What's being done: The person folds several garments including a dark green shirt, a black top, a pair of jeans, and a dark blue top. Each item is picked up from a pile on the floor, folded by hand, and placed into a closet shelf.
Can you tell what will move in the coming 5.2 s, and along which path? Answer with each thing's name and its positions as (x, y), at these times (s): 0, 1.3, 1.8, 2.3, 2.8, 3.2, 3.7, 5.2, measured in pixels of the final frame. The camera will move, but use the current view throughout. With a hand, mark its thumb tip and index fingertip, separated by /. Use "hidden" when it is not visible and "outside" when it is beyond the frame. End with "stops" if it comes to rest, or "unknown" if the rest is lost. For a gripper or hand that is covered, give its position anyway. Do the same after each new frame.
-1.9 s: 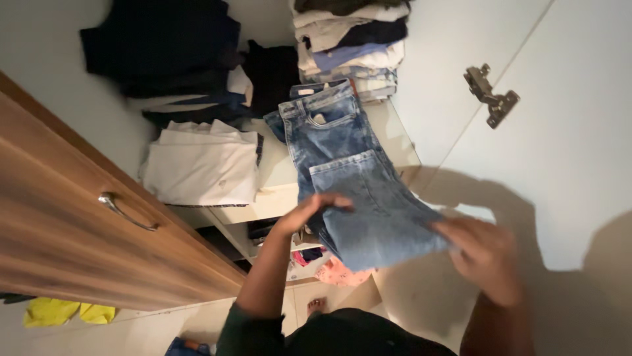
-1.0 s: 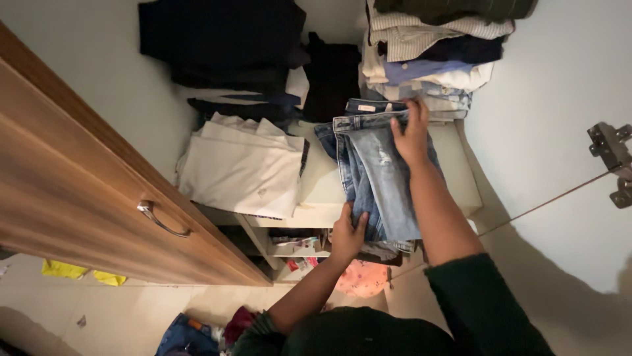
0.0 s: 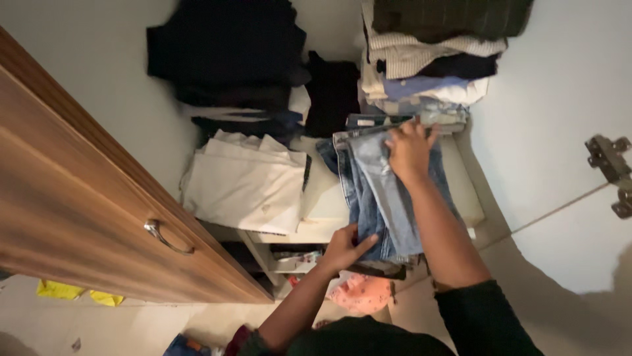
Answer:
faded blue jeans: (387, 190) (385, 263) (423, 233) (391, 200) (385, 205) (377, 202) stops
left hand: (374, 238)/(366, 233) (373, 259)/(365, 238) (402, 252)/(411, 219) (333, 225)/(362, 228) (331, 192)/(330, 180) (352, 153)/(339, 133) (347, 135)/(339, 131) (316, 132)/(331, 125)
right hand: (389, 143)/(390, 136) (376, 218)/(368, 197) (473, 256)/(529, 178) (434, 262)/(430, 247) (458, 194)/(448, 187) (368, 168)/(374, 148) (417, 133)/(422, 138) (420, 136)/(419, 138)

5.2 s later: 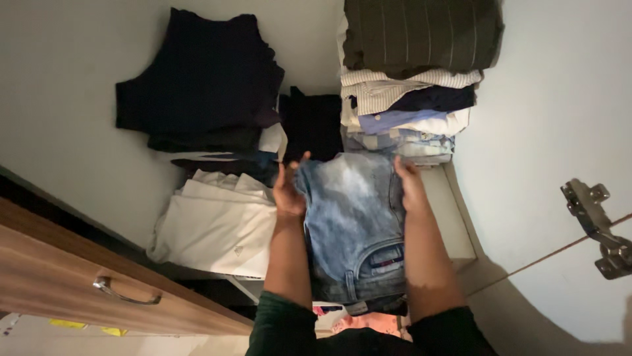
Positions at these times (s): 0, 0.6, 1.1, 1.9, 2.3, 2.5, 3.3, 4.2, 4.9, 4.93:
faded blue jeans: (355, 225) (353, 231) (356, 232) (356, 240) (361, 250) (362, 257) (197, 93) (169, 94) (123, 167) (123, 167)
left hand: (285, 164)/(301, 155) (294, 167)/(314, 163) (325, 207)/(321, 193) (321, 216)/(281, 203) (336, 262)/(290, 236) (336, 262)/(299, 232) (126, 42)/(86, 8) (177, 120)/(173, 112) (246, 276)/(198, 266) (248, 286)/(202, 278)
right hand: (397, 157)/(397, 158) (379, 170)/(375, 173) (379, 169)/(381, 172) (384, 178)/(388, 186) (390, 248)/(395, 214) (387, 257)/(386, 213) (240, 78)/(266, 48) (163, 100)/(160, 72) (227, 302)/(187, 274) (231, 317)/(189, 290)

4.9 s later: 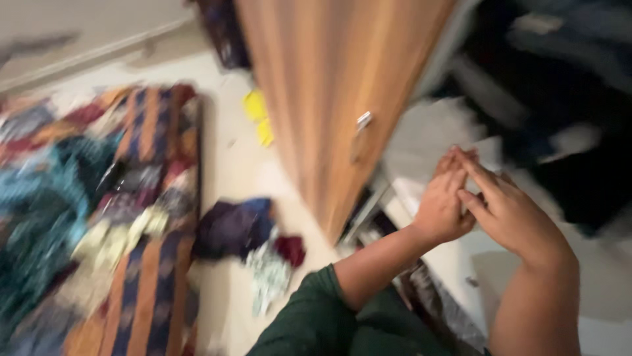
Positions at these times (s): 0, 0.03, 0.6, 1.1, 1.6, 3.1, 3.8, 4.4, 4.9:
dark purple-navy pants: (229, 229) (229, 229) (229, 229) (229, 229) (229, 229) (236, 235) (236, 206) (272, 265) (305, 336)
left hand: (479, 201)/(475, 156) (471, 209)/(467, 166) (320, 275)/(308, 250) (276, 273)/(273, 257) (253, 267)/(239, 254) (248, 247)/(241, 242) (259, 246)/(255, 221) (270, 227)/(285, 223) (314, 255)/(333, 267)
right hand: (457, 200)/(459, 152) (446, 209)/(445, 162) (292, 286)/(281, 260) (263, 274)/(260, 256) (262, 271)/(267, 257) (262, 273)/(262, 267) (271, 214)/(275, 202) (305, 276)/(313, 255) outside

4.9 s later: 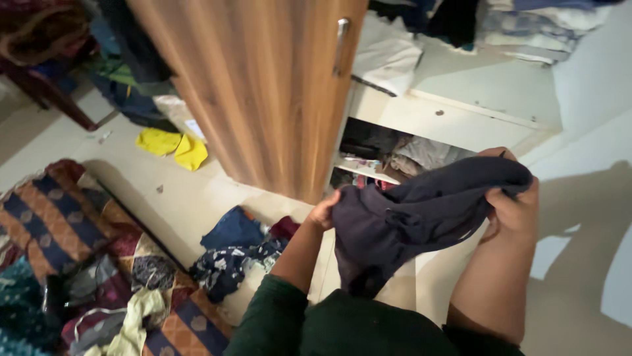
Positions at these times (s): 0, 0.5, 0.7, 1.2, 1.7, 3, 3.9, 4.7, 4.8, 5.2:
dark purple-navy pants: (415, 213) (466, 214) (483, 191) (500, 181) (489, 147) (548, 141) (598, 43) (494, 30) (496, 32) (478, 73)
left hand: (339, 192)/(357, 191) (387, 211)/(388, 208) (387, 171)/(387, 164) (400, 127)/(396, 122) (496, 116)/(475, 104) (528, 103)/(527, 79) outside (448, 108)/(443, 101) (443, 120)/(434, 108) (446, 158)/(435, 150)
right hand: (482, 184)/(481, 168) (532, 179)/(537, 173) (557, 177)/(559, 176) (582, 155)/(581, 146) (500, 116)/(501, 109) (589, 112)/(586, 106) (554, 22)/outside (484, 23)/(491, 6) (492, 52)/(496, 38) (478, 154)/(498, 138)

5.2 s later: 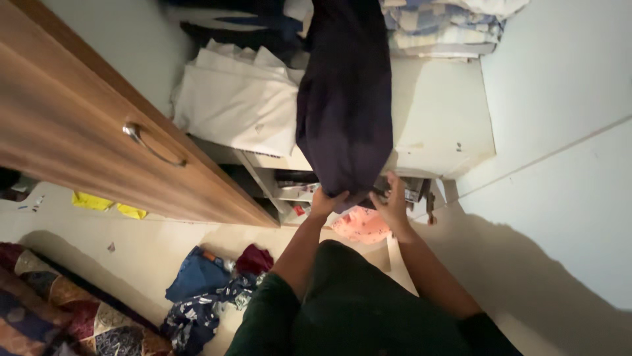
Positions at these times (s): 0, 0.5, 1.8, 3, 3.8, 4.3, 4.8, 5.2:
dark purple-navy pants: (346, 109) (343, 146) (331, 86) (363, 103) (415, 116) (394, 91) (393, 90) (372, 86)
left hand: (346, 195)/(337, 185) (352, 272)/(348, 253) (287, 101)/(317, 105) (383, 203)/(372, 201) (419, 97)/(428, 69) (362, 52)/(365, 21) (333, 63)/(347, 58) (323, 44)/(322, 43)
right hand: (370, 193)/(387, 171) (356, 258)/(354, 240) (380, 99)/(370, 90) (391, 217)/(396, 193) (427, 211)/(419, 193) (413, 191)/(423, 173) (363, 89)/(396, 52) (392, 72)/(396, 59)

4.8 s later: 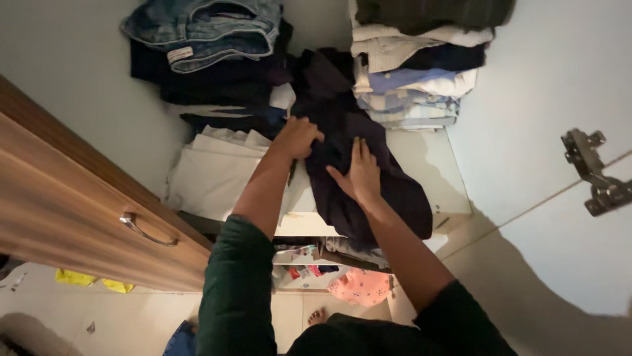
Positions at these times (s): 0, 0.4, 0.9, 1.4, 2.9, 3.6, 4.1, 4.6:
dark purple-navy pants: (360, 168) (342, 164) (336, 141) (347, 160) (348, 188) (339, 166) (338, 173) (385, 157)
left hand: (305, 147)/(318, 142) (295, 133)/(294, 132) (305, 169)/(298, 165) (342, 182)/(342, 163) (283, 131)/(300, 129) (303, 122)/(295, 108) (318, 142)/(304, 123) (365, 191)/(381, 175)
right hand: (333, 170)/(358, 138) (358, 150)/(360, 139) (316, 151)/(320, 129) (390, 229)/(399, 227) (404, 158)/(401, 156) (318, 157)/(319, 136) (326, 160)/(327, 148) (406, 178)/(369, 174)

